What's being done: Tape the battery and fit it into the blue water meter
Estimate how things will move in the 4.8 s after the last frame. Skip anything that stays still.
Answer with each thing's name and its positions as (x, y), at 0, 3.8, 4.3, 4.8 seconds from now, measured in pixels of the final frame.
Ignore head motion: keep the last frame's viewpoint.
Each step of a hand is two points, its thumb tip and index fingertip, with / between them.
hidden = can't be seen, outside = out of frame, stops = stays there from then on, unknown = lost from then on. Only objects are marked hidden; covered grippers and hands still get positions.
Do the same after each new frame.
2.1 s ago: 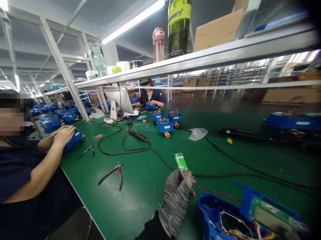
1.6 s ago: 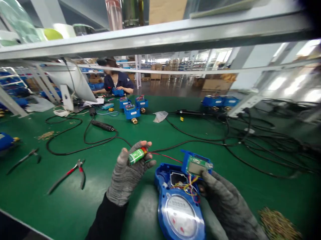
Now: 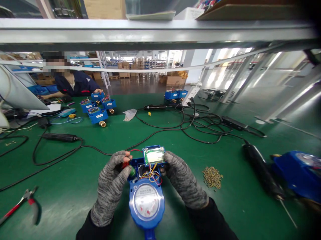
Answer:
blue water meter body: (146, 195) (147, 182) (147, 187) (144, 194)
left hand: (130, 167)/(127, 161) (120, 155)/(126, 158) stops

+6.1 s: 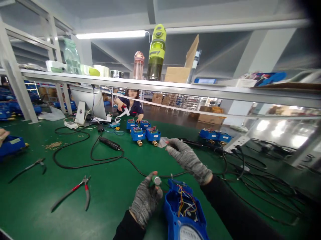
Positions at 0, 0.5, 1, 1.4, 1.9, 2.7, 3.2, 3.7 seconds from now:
green battery with red wire: (155, 181) (159, 180) (157, 179) (153, 191) (143, 187) (155, 174) (153, 175) (152, 175)
roll of white tape: hidden (144, 166) (157, 162) (173, 157) (157, 170) (164, 166) (169, 163) (163, 165)
left hand: (152, 178)/(154, 173) (154, 182)/(155, 184) (154, 182)/(155, 178) (150, 176)/(153, 181) (143, 172)/(143, 176) (152, 180)/(150, 172) stops
right hand: (167, 147)/(165, 144) (142, 152)/(139, 149) unknown

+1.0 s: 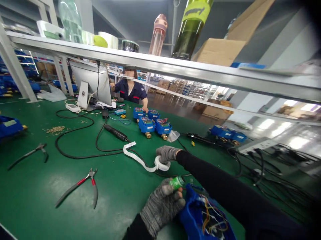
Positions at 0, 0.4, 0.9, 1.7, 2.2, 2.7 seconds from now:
green battery with red wire: (176, 184) (169, 196) (158, 191) (176, 181) (174, 181) (172, 182)
roll of white tape: (177, 164) (203, 165) (190, 185) (206, 186) (218, 186) (207, 186)
left hand: (172, 187)/(172, 182) (165, 178)/(169, 185) (158, 173)/(158, 177) (174, 189)/(168, 175) stops

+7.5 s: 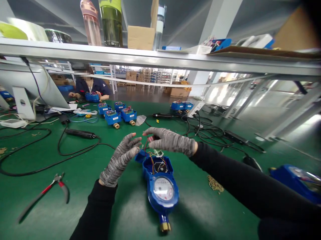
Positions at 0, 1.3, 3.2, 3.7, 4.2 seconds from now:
green battery with red wire: hidden (152, 161) (147, 164) stops
left hand: (140, 148)/(137, 135) (143, 159)/(146, 157) unknown
right hand: (149, 145)/(144, 137) (152, 161)/(152, 160) (142, 167)/(147, 164) (168, 149)/(166, 146) (169, 157)/(165, 157)

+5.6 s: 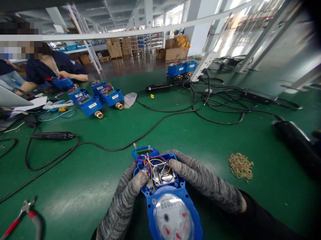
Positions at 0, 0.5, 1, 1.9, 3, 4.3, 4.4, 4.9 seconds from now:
blue water meter body: (168, 205) (168, 207) (162, 197) (165, 205) stops
blue display module with circuit board: (145, 152) (145, 152) (145, 152) (168, 145) (155, 155) (145, 152) (149, 153) (144, 145)
left hand: (144, 178)/(148, 161) (138, 183)/(141, 162) (135, 145)/(151, 145) (143, 163)/(142, 140) (151, 164)/(150, 147) (139, 162)/(138, 146) (139, 164)/(138, 147) (145, 161)/(139, 149)
right hand: (172, 165)/(162, 160) (179, 169)/(166, 157) unknown

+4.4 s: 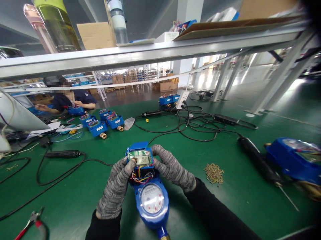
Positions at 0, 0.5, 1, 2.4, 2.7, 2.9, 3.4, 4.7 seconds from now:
blue display module with circuit board: (140, 157) (136, 150) (143, 152) (145, 159) (144, 158) (146, 156) (147, 157) (143, 169)
left hand: (133, 162)/(133, 155) (136, 158)/(134, 154) (146, 163)/(141, 158) (131, 169)/(134, 150) (137, 162)/(138, 156) (134, 164)/(137, 159) (134, 166)/(136, 160) (140, 173)/(144, 174)
right hand: (152, 157)/(149, 155) (155, 163)/(152, 156) (158, 156)/(153, 152) (153, 163)/(148, 157) (153, 161)/(147, 158) (153, 160)/(148, 162) (154, 161)/(146, 157) (155, 171)/(151, 161)

